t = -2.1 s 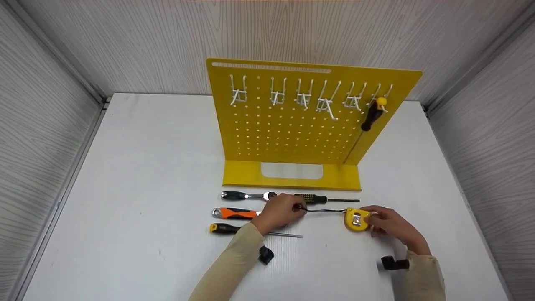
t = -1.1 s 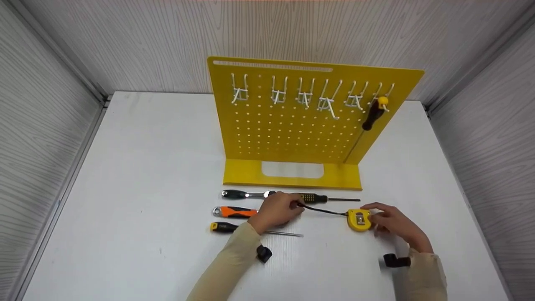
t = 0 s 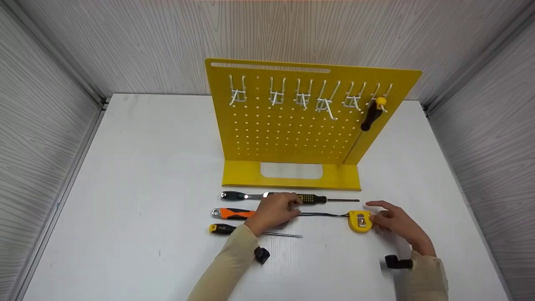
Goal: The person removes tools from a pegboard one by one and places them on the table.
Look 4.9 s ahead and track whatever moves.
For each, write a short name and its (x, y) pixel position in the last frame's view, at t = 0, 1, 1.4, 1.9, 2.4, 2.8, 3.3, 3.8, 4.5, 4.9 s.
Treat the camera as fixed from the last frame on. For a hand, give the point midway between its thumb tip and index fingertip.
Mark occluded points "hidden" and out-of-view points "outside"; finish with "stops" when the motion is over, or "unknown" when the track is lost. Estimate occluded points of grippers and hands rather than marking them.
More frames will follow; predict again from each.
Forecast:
left hand: (298, 205) (309, 183) (314, 170) (323, 158) (334, 146) (344, 137) (348, 130) (356, 129) (362, 132) (362, 131)
right hand: (363, 206) (370, 186) (369, 177) (362, 163) (353, 154) (351, 150) (350, 147) (343, 148) (341, 161) (341, 164)

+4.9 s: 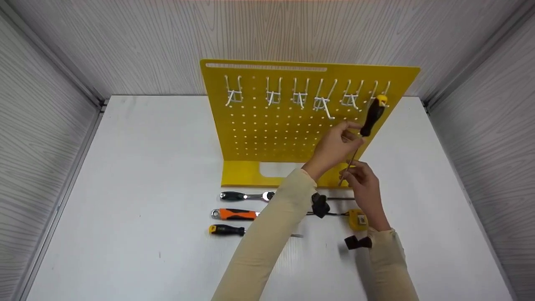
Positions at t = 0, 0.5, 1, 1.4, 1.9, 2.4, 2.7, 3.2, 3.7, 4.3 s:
long screwdriver with black and yellow handle: (365, 133) (365, 136) (368, 138) (370, 139) (372, 142) (375, 149) (370, 156) (359, 166) (350, 175) (331, 187)
left hand: (360, 130) (362, 134) (364, 136) (366, 137) (368, 140) (370, 148) (365, 151) (354, 156) (341, 158) (310, 176)
right hand: (340, 163) (340, 166) (343, 169) (348, 171) (351, 175) (354, 180) (352, 186) (348, 193) (348, 197) (352, 200)

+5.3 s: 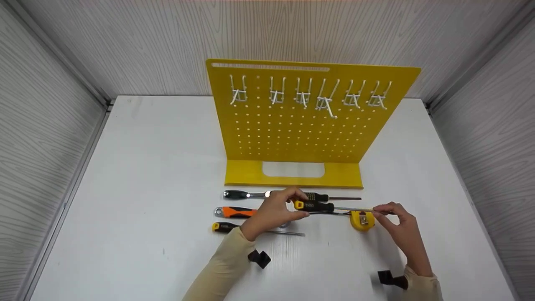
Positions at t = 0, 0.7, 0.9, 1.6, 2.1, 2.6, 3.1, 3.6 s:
long screwdriver with black and yellow handle: (334, 208) (339, 220) (342, 223) (345, 228) stops
left hand: (305, 204) (307, 218) (310, 220) (314, 226) (316, 228) (315, 229) (314, 229) (316, 224)
right hand: (369, 206) (374, 214) (377, 216) (378, 224) (378, 228) stops

